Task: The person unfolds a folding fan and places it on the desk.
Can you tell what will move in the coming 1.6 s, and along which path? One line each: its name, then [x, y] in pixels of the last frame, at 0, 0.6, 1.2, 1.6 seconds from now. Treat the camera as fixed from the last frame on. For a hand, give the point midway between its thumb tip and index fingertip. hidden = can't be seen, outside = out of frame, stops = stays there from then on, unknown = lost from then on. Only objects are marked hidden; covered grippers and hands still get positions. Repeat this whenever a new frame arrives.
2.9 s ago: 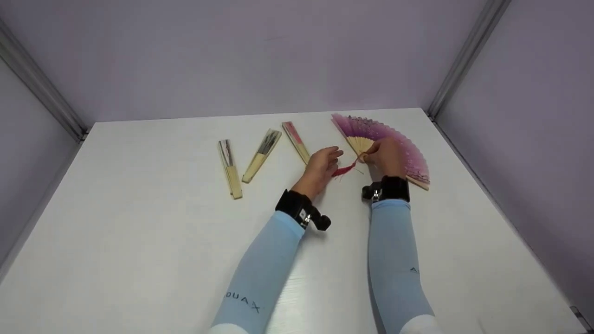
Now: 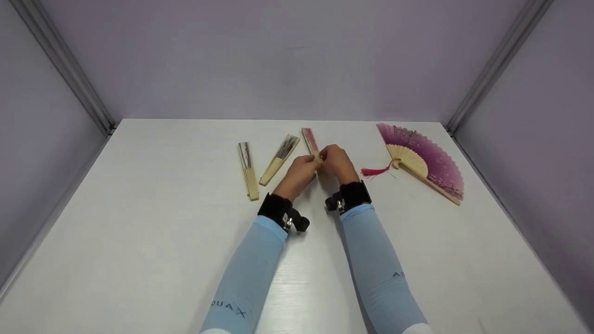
pink and white folding fan: [314, 151] [290, 160] [289, 132] [291, 110]
left hand: [317, 158] [285, 168] [293, 145] [295, 125]
right hand: [322, 159] [297, 170] [291, 153] [292, 128]

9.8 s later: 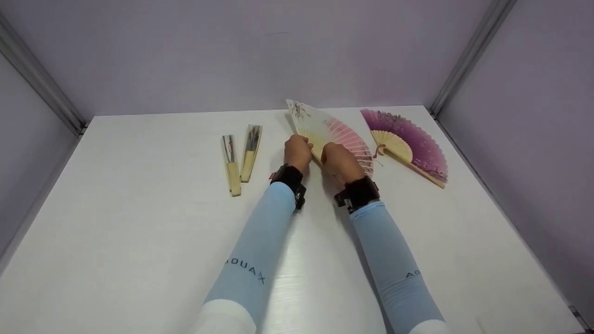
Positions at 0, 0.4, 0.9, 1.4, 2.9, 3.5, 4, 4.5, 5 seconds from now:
pink and white folding fan: [330, 138] [336, 141] [335, 141] [333, 140] [336, 152] stops
white floral folding fan: [251, 153] [251, 153] [251, 153] [251, 153] [251, 153] [249, 157] [250, 168] [256, 169] [259, 164]
closed bamboo fan with gray folds: [231, 165] [231, 165] [231, 165] [231, 165] [228, 161] [206, 165] [185, 167] stops
left hand: [310, 142] [310, 144] [313, 144] [316, 149] [249, 157] [226, 170] [211, 162] [255, 174] [261, 171]
right hand: [324, 163] [326, 164] [326, 164] [329, 165] [265, 158] [249, 176] [257, 179] [271, 177] [264, 168]

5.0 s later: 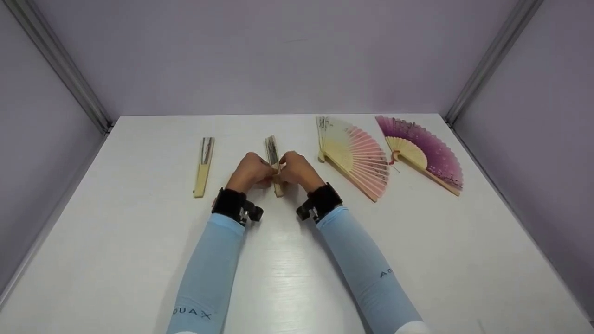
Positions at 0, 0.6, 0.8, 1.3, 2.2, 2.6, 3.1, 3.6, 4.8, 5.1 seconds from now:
white floral folding fan: [275, 166] [289, 118] [292, 117] [298, 121] [295, 110] [292, 102] [290, 96] [290, 94] [269, 90] [268, 95]
left hand: [277, 172] [291, 134] [295, 131] [300, 134] [290, 133] [283, 127] [276, 123] [272, 122] [263, 124] [259, 125]
right hand: [279, 170] [288, 142] [292, 135] [299, 138] [305, 135] [309, 128] [316, 121] [317, 120] [302, 153] [318, 137]

